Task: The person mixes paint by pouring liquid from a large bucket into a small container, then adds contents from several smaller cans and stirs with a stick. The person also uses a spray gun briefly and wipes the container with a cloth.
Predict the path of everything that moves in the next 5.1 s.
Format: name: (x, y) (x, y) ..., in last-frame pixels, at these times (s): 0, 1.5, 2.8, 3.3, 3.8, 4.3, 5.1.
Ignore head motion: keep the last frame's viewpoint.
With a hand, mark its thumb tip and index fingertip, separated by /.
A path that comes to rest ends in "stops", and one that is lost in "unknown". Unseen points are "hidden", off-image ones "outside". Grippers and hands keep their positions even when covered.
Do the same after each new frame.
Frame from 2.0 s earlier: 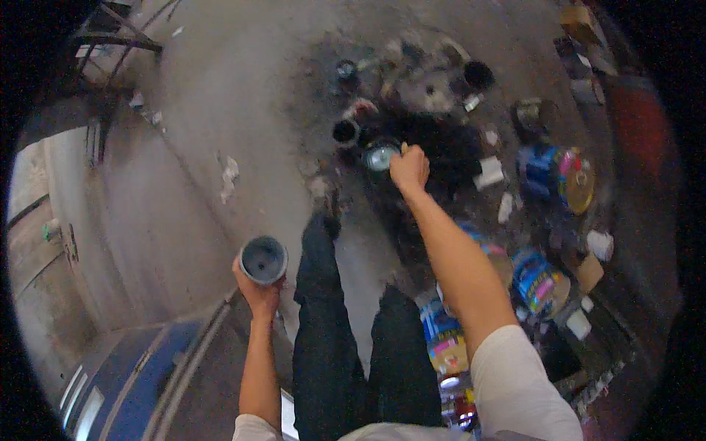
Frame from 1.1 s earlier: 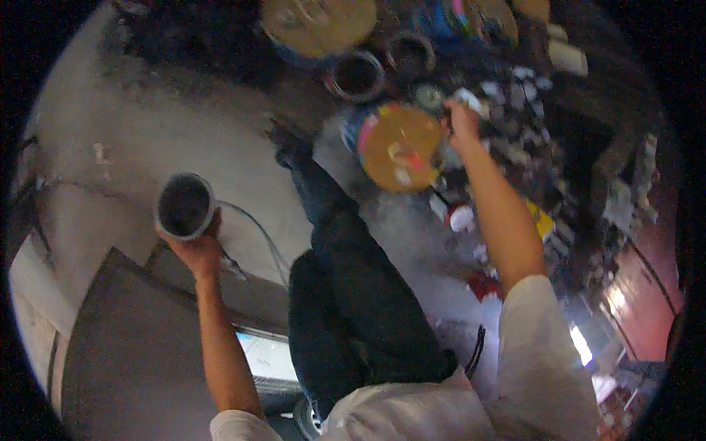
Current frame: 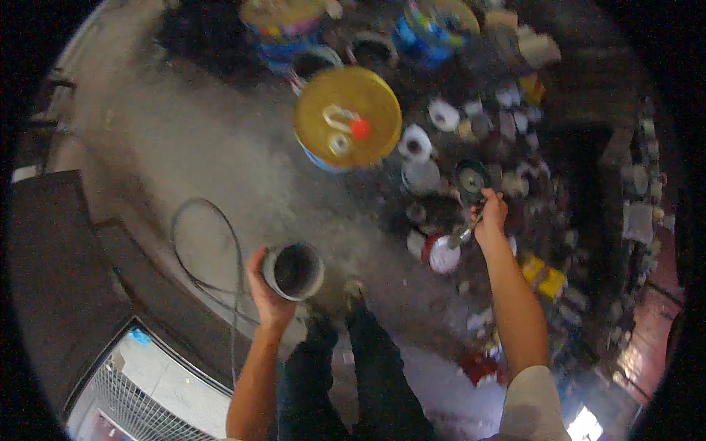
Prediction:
spray gun with gray paint cup: (293, 271) (215, 175) (413, 207) (481, 231) (494, 294) (493, 295) (494, 282)
round black cup lid: (472, 180) hidden (399, 237) (499, 245) (513, 304) (510, 305) (508, 288)
short stirring stick: (463, 233) (208, 55) hidden hidden hidden hidden hidden
left hand: (292, 275)/(264, 249) (234, 184)/(196, 183) (403, 219)/(408, 178) (465, 260)/(485, 229) (473, 312)/(500, 293) (471, 315)/(499, 295) (468, 305)/(496, 282)
right hand: (484, 187)/(484, 192) (219, 55)/(217, 45) (417, 231)/(422, 191) (448, 267)/(479, 261) (444, 273)/(456, 283) (444, 270)/(459, 281) (438, 265)/(459, 278)

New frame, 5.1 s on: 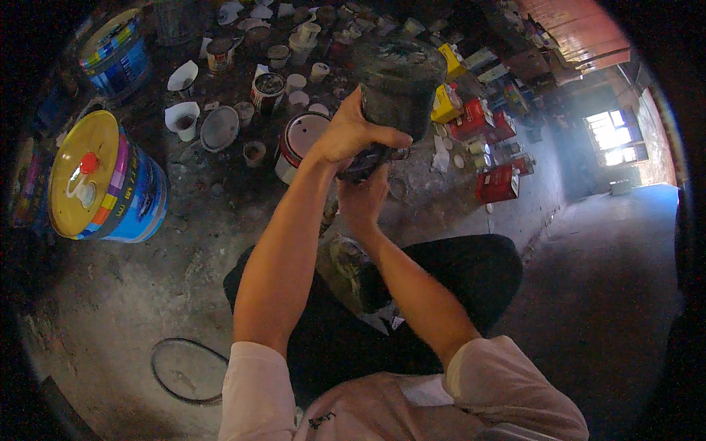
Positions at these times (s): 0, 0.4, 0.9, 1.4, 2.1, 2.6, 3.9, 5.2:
spray gun with gray paint cup: (397, 101) (410, 97) (367, 86) (374, 113) (280, 96) (339, 127) (390, 129) (402, 157)
round black cup lid: (399, 61) (405, 68) (370, 55) (406, 99) (321, 134) hidden (331, 137) (331, 137)
yellow can with white handle: (451, 61) (451, 61) (451, 61) (451, 61) (451, 61) (451, 61) (455, 52) (441, 134)
left hand: (406, 147)/(396, 95) (411, 148)/(399, 87) (390, 129)/(358, 77) (385, 148)/(358, 94) (316, 137)/(272, 99) (361, 154)/(335, 123) (412, 140)/(379, 128) (403, 175)/(387, 149)
right hand: (338, 172)/(371, 153) (342, 169)/(372, 153) (364, 169)/(375, 144) (397, 127)/(388, 76) (327, 155)/(312, 116) (394, 110)/(395, 89) (460, 49)/(466, 34) (453, 143)/(427, 136)

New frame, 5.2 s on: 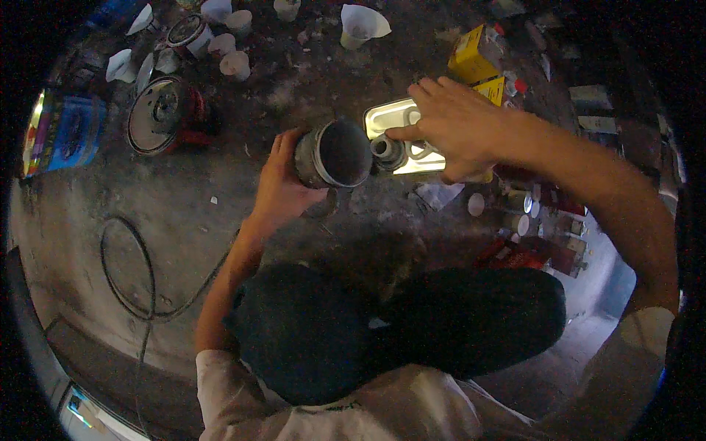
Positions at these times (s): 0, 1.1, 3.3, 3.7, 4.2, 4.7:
spray gun with gray paint cup: (334, 154) (342, 177) (278, 162) (274, 83) (349, 21) (417, 68)
yellow can with white handle: (414, 138) (485, 202) (460, 120) (468, 137) (476, 149) (476, 149)
left hand: (322, 186)/(304, 133) (333, 217)/(321, 152) (283, 209)/(253, 114) (309, 143)/(292, 83) (384, 95)/(361, 36) (438, 127)/(417, 67)
right hand: (447, 169)/(393, 132) (471, 212)/(434, 173) (474, 145)/(487, 89) (479, 161)/(515, 115) (491, 80)/(500, 91) (497, 96)/(495, 83)

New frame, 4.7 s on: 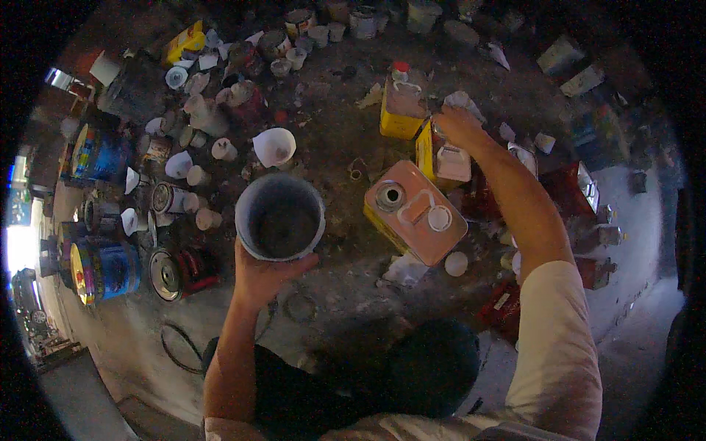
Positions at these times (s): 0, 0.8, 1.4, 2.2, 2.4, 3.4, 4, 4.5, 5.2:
spray gun with gray paint cup: (280, 218) (296, 202) (282, 232) (256, 261) (256, 265) (263, 285) (266, 281) (269, 276) (260, 268)
yellow can with red handle: (443, 152) (437, 146) (426, 109) (193, 313) (189, 318) (184, 343) (198, 338) (210, 328) (234, 300)
left hand: (313, 262)/(285, 211) (317, 251)/(277, 189) (302, 284)/(265, 201) (269, 313)/(235, 235) (268, 314)/(235, 239) (277, 329)/(244, 254) (277, 328)/(249, 251) (280, 325)/(250, 247) (275, 317)/(244, 242)
right hand: (443, 134)/(437, 119) (430, 149)/(447, 126) (472, 112)/(455, 49) (383, 275)/(289, 225) (378, 281)/(280, 237) (334, 309)/(270, 254) (330, 308)/(272, 236) (331, 311)/(277, 222) (346, 285)/(285, 239)

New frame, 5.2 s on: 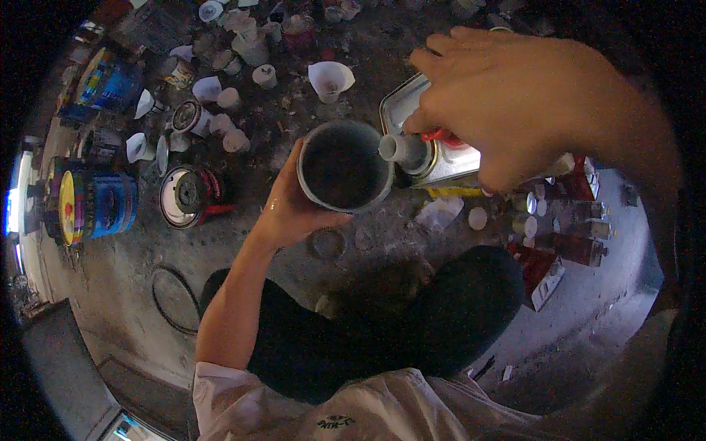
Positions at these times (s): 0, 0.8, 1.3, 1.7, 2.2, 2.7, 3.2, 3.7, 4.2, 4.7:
spray gun with gray paint cup: (345, 166) (297, 126) (331, 133) (352, 136) (395, 105) (392, 87) (399, 94) (412, 119) (441, 150) (473, 150)
yellow can with white handle: (452, 192) (452, 192) (452, 192) (452, 192) (486, 131) (479, 125) (482, 108) (493, 106) stops
yellow can with red handle: (435, 135) (511, 59) (499, 101) (480, 115) (499, 111) hidden hidden hidden hidden hidden
red thinner can: (536, 151) (536, 151) (536, 151) (536, 151) (536, 151) (536, 151) (536, 151) (524, 154) (551, 160) (565, 184)
left hand: (351, 224)/(328, 139) (330, 180)/(300, 120) (366, 184)/(341, 127) (387, 184)/(358, 137) (414, 153)/(385, 95) (410, 141)/(369, 77) (416, 142)/(379, 82) (426, 171)/(405, 112) (442, 199)/(430, 125) (465, 193)/(460, 130)
right hand: (496, 159)/(429, 119) (526, 51)/(511, 22) (494, 88)/(505, 83) (467, 111)/(501, 100) (455, 172)/(476, 124) (468, 123)/(503, 95) (486, 103)/(512, 94) (529, 146)/(549, 143) (552, 163)/(567, 139) (575, 209)/(551, 156)

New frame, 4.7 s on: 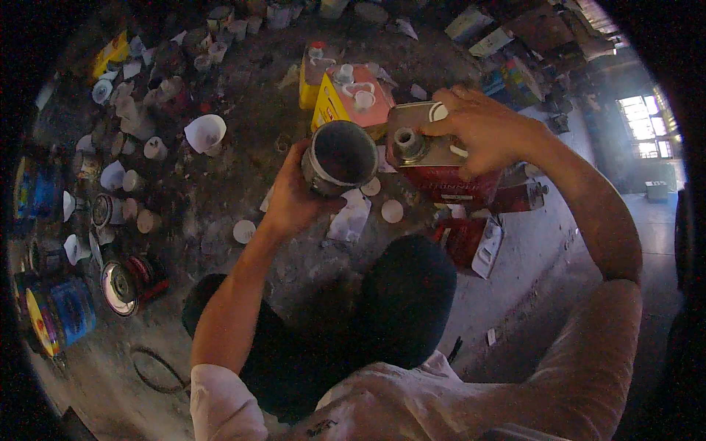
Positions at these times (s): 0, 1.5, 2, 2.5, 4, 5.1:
spray gun with gray paint cup: (339, 158) (330, 158) (339, 152) (320, 139) (211, 146) hidden
yellow can with white handle: (351, 101) (351, 101) (351, 101) (351, 101) (345, 128) hidden
red thinner can: (443, 152) (432, 161) (423, 168) (417, 165) (443, 161) (443, 161)
left hand: (344, 204)/(321, 144) (333, 200)/(309, 147) (342, 196)/(317, 141) (330, 186)/(293, 129) (241, 175)/(190, 139) unknown
right hand: (473, 171)/(426, 128) (452, 174)/(395, 140) (453, 182)/(412, 137) (428, 156)/(442, 134) (337, 103)/(343, 89) unknown

